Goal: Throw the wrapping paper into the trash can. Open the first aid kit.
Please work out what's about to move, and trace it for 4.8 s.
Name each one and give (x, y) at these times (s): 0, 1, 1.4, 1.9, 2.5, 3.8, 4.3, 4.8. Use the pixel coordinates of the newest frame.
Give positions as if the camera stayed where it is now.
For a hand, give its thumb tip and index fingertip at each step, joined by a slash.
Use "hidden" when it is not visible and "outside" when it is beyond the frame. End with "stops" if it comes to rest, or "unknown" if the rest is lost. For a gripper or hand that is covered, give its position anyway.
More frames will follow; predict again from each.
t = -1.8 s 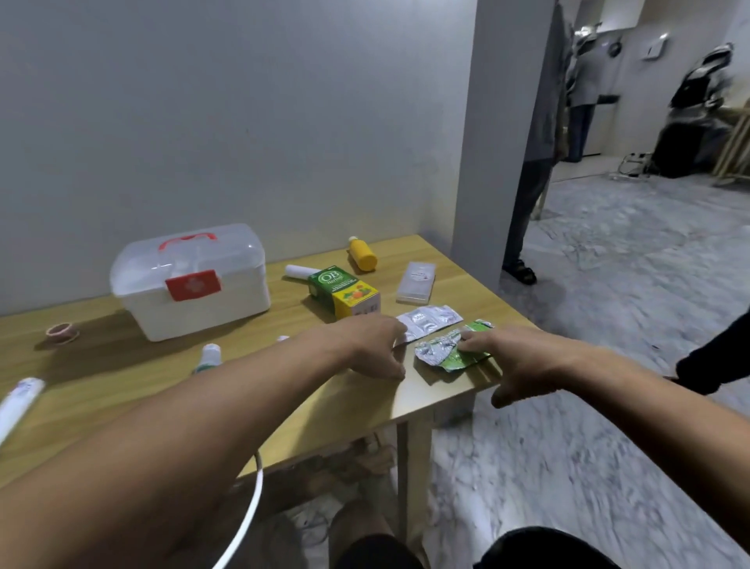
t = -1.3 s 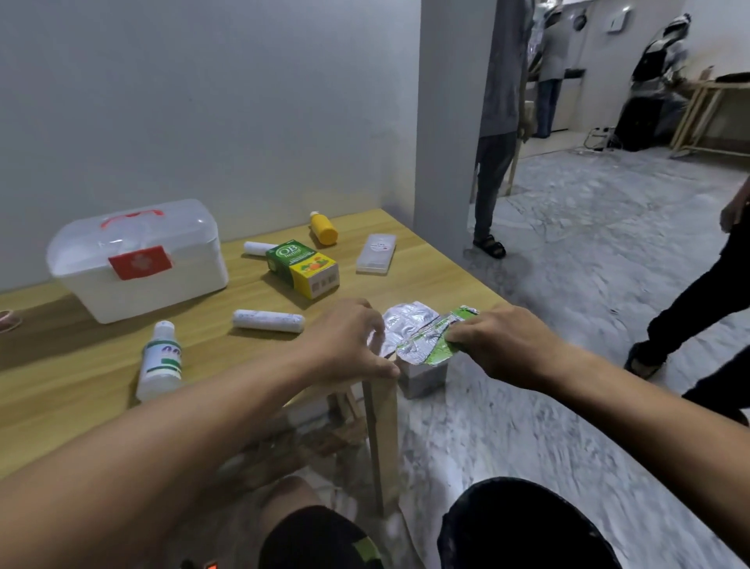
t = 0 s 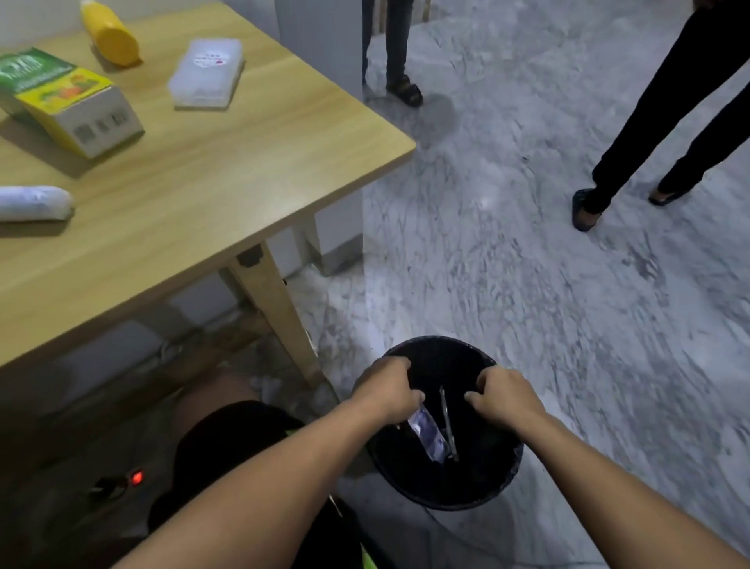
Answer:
left hand: (423, 391)/(407, 364) outside outside outside outside unknown
right hand: (467, 395)/(483, 403) outside outside outside outside outside outside outside

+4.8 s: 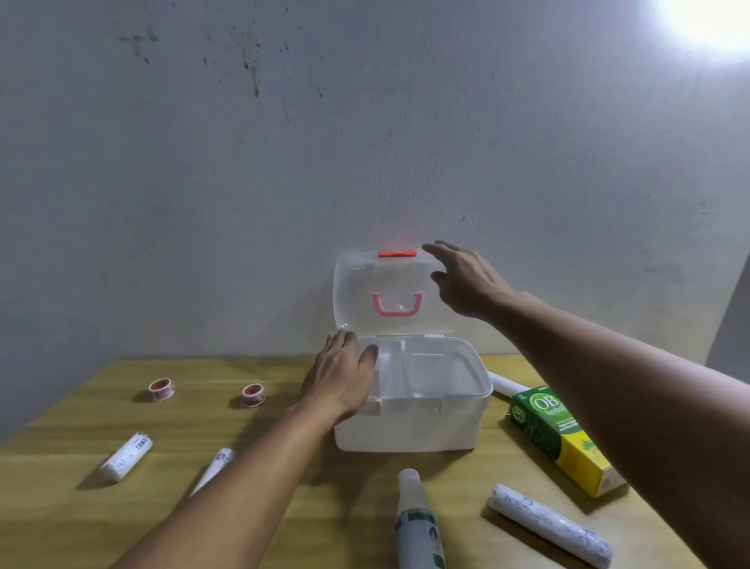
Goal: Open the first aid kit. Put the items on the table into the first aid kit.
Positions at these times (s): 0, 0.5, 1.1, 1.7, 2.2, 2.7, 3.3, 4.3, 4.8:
green and yellow medicine box: (566, 440) (566, 440) (559, 364) (434, 377) (422, 383) (426, 384) (426, 384) hidden hidden
small clear plastic case: (691, 457) (691, 457) (691, 457) (691, 457) (691, 457) (691, 457) (653, 395) (421, 374) (424, 382)
left hand: (371, 342)/(362, 340) (395, 358)/(344, 348) (402, 389)/(330, 355) (405, 389)/(333, 357) (403, 391)/(333, 360) (426, 382)/(357, 335) (429, 383)/(359, 345) (407, 387)/(329, 352) (409, 388)/(330, 353)
right hand: (435, 274)/(426, 242) (527, 398)/(534, 381) (581, 364)/(582, 347) (440, 374)/(433, 358) (429, 388)/(426, 371) (588, 390)/(601, 385) (633, 413)/(655, 404) (422, 390)/(427, 356) (442, 377)/(439, 357)

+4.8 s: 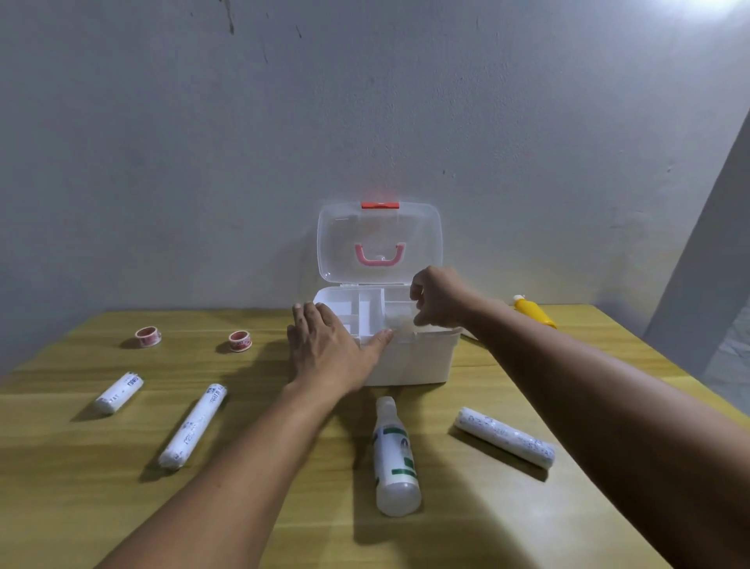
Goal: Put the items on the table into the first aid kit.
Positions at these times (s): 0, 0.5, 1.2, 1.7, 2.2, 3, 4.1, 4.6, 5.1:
white bottle with green label: (395, 459) (395, 459) (418, 441) (418, 293) (402, 314) stops
yellow bottle with white cap: (533, 312) (533, 312) (533, 312) (533, 312) (533, 312) (527, 313) (501, 267) (439, 296) (432, 313)
left hand: (387, 327)/(313, 297) (389, 324)/(324, 287) (376, 325)/(329, 293) (373, 326)/(325, 296) (373, 326)/(326, 298) (413, 321)/(364, 292) (383, 333)/(382, 337) (369, 335)/(364, 340) (371, 332)/(361, 341)
right hand: (418, 321)/(416, 303) (467, 418)/(472, 398) (393, 423)/(415, 413) (413, 289)/(423, 277) (398, 318)/(402, 305) (535, 335)/(530, 317) (482, 278)/(500, 263) (422, 304)/(425, 254) (430, 314)/(421, 291)

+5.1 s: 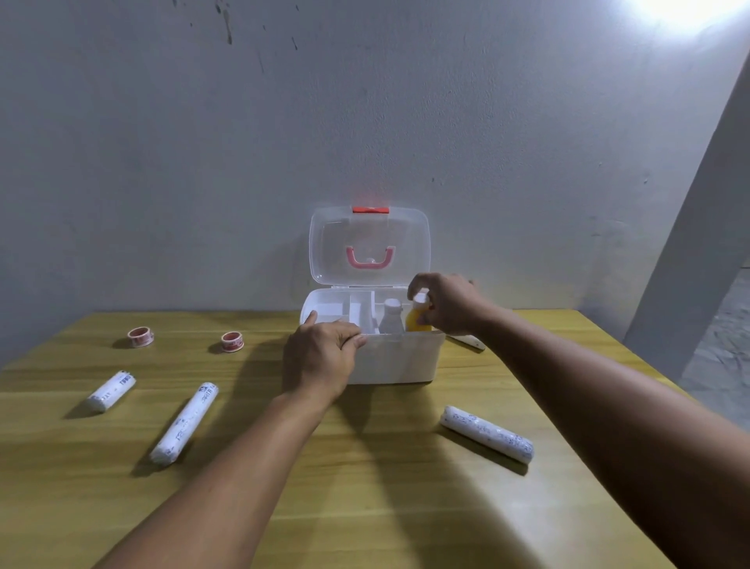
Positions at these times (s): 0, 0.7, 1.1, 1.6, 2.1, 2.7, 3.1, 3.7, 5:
long wrapped gauze roll: (468, 341) (456, 332) (503, 404) (462, 397) (427, 291) (416, 305) (421, 324) hidden hidden
long wrapped gauze roll: (487, 434) (487, 434) (487, 434) (491, 438) (421, 306) (413, 316) (415, 326) stops
long wrapped gauze roll: (185, 422) (185, 422) (185, 422) (185, 422) (185, 422) (185, 422) (185, 422) hidden (296, 284)
short wrapped gauze roll: (111, 391) (111, 391) (111, 391) (111, 391) (111, 391) (111, 391) (111, 391) (111, 391) (290, 291)
left hand: (360, 333)/(351, 341) (361, 340)/(362, 337) (361, 339)/(357, 337) (363, 335)/(358, 333) (361, 334)/(358, 335) (361, 332)/(356, 338) (361, 333)/(360, 331) (255, 369)/(240, 353) (293, 291)/(290, 298)
right hand: (418, 316)/(409, 294) (471, 347)/(459, 340) (502, 404)/(464, 372) (447, 408)/(436, 401) (422, 274)/(433, 259) (403, 308)/(421, 299) (428, 302)/(423, 302) (399, 331)/(423, 288) (400, 330)/(424, 290)

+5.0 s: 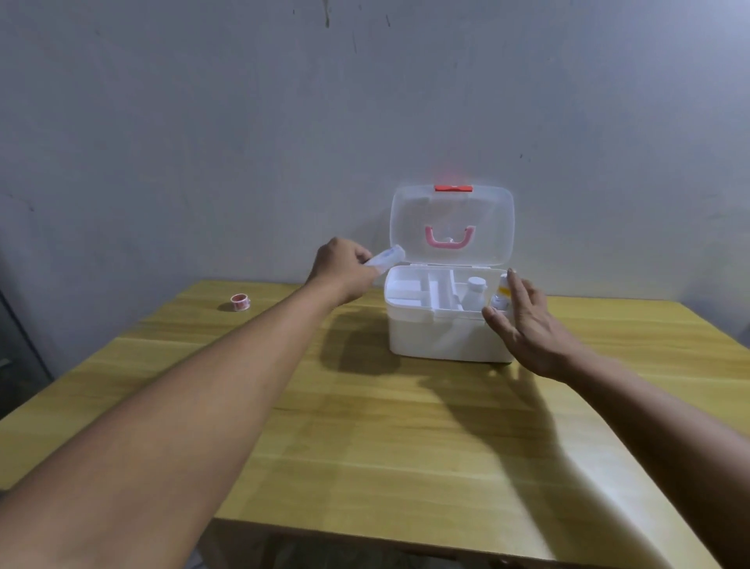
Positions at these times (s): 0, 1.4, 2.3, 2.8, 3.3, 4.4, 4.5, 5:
long wrapped gauze roll: (384, 258) (444, 288) stops
small red and white tape roll: (318, 310) (318, 310) (317, 310) (263, 302) (335, 273) (423, 285) stops
small red and white tape roll: (240, 302) (240, 302) (240, 302) (281, 285) (327, 267) hidden hidden hidden
left hand: (381, 265)/(378, 272) (442, 260)/(431, 284) (320, 318)/(317, 308) (274, 307)/(264, 303) (344, 275)/(339, 272) (417, 272)/(420, 265) (423, 281)/(429, 276) (419, 277)/(415, 282)
right hand: (484, 307)/(508, 270) (484, 306)/(506, 267) (483, 305)/(512, 289) (485, 304)/(518, 281) (485, 304)/(515, 281) (487, 304)/(508, 281) (486, 303)/(508, 280) (504, 281)/(515, 273)

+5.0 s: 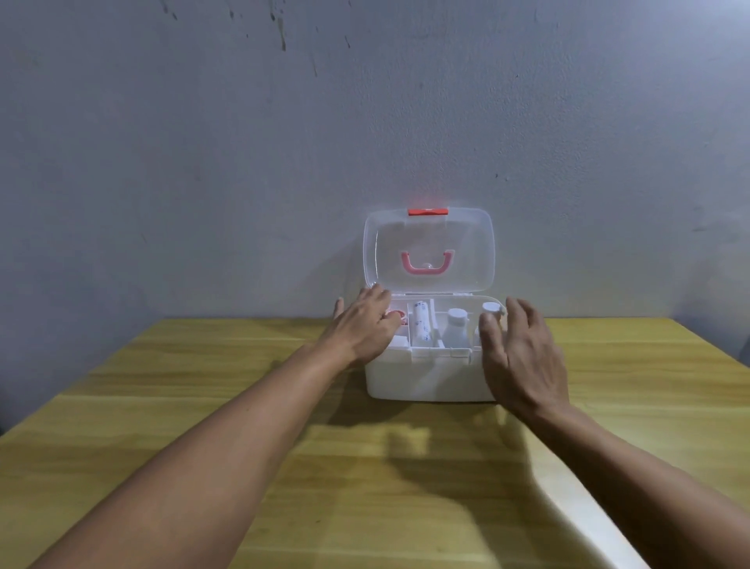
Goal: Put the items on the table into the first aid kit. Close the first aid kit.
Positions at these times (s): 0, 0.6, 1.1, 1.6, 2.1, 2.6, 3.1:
translucent first aid kit with red latch: (430, 325) (439, 331) (436, 330) (433, 343) (433, 342) (433, 342) (434, 323)
left hand: (395, 310)/(392, 314) (397, 294)/(397, 306) (351, 265)/(330, 268) (421, 322)/(395, 292) (425, 362)/(395, 291) (394, 363)/(396, 289) (400, 338)/(399, 274)
right hand: (487, 314)/(499, 301) (432, 230)/(437, 202) (444, 217)/(452, 224) (445, 353)/(442, 301) (459, 366)/(463, 290) (484, 363)/(478, 289) (479, 337)/(472, 276)

